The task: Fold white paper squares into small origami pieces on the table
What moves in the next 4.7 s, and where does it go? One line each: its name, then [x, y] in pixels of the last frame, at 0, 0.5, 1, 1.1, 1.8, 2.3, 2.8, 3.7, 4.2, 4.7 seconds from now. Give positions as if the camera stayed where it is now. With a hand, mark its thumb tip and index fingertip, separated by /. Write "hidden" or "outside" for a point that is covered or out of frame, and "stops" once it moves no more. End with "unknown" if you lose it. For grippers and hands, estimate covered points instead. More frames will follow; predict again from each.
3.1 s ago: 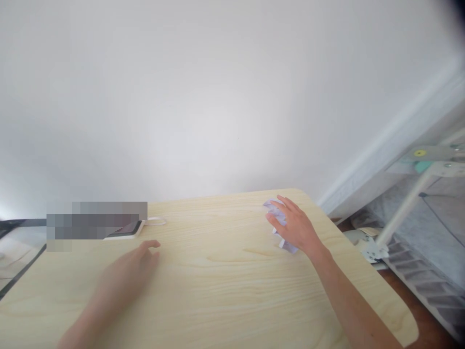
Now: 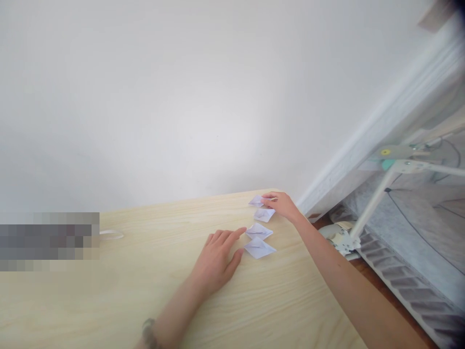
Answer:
white origami paper boat: [257, 202] [268, 197] stops
white origami paper boat: [264, 214] [264, 214] [276, 209] [275, 209] [272, 212] [271, 215] [276, 213] [273, 208] stops
white origami paper boat: [259, 232] [259, 232] [259, 232] [259, 232] [259, 232] [259, 232] [259, 232] [273, 224] [282, 219] [280, 223]
left hand: [239, 250]/[247, 230] [234, 252]/[238, 241] [234, 253]/[239, 243] stops
right hand: [262, 201]/[261, 199] [275, 197]/[276, 195] [278, 204]/[277, 204] [280, 203]/[279, 201] [278, 215]/[274, 207] [272, 217]/[265, 212] [274, 218]/[272, 207] [280, 223]/[277, 227] [291, 213]/[286, 214] [263, 251]/[256, 238]

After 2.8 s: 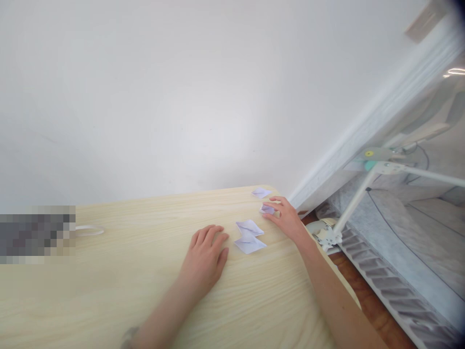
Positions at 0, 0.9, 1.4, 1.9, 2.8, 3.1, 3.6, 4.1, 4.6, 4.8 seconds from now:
white origami paper boat: [250, 228] [264, 220] [273, 215] [271, 219] stops
white origami paper boat: [250, 243] [250, 243] [250, 243] [251, 242] [274, 235] stops
left hand: [225, 249]/[231, 240] [226, 248]/[231, 239] [225, 249]/[230, 239] [225, 249]/[231, 240] [170, 266]/[174, 255] [64, 263]/[67, 243] [34, 272]/[34, 241] [39, 271]/[35, 241] [44, 269]/[36, 240] [44, 268]/[37, 241]
right hand: [265, 214]/[263, 203] [270, 219]/[268, 223] [282, 209]/[277, 211] [253, 246]/[247, 234] [209, 257]/[199, 254] [173, 249]/[162, 246] stops

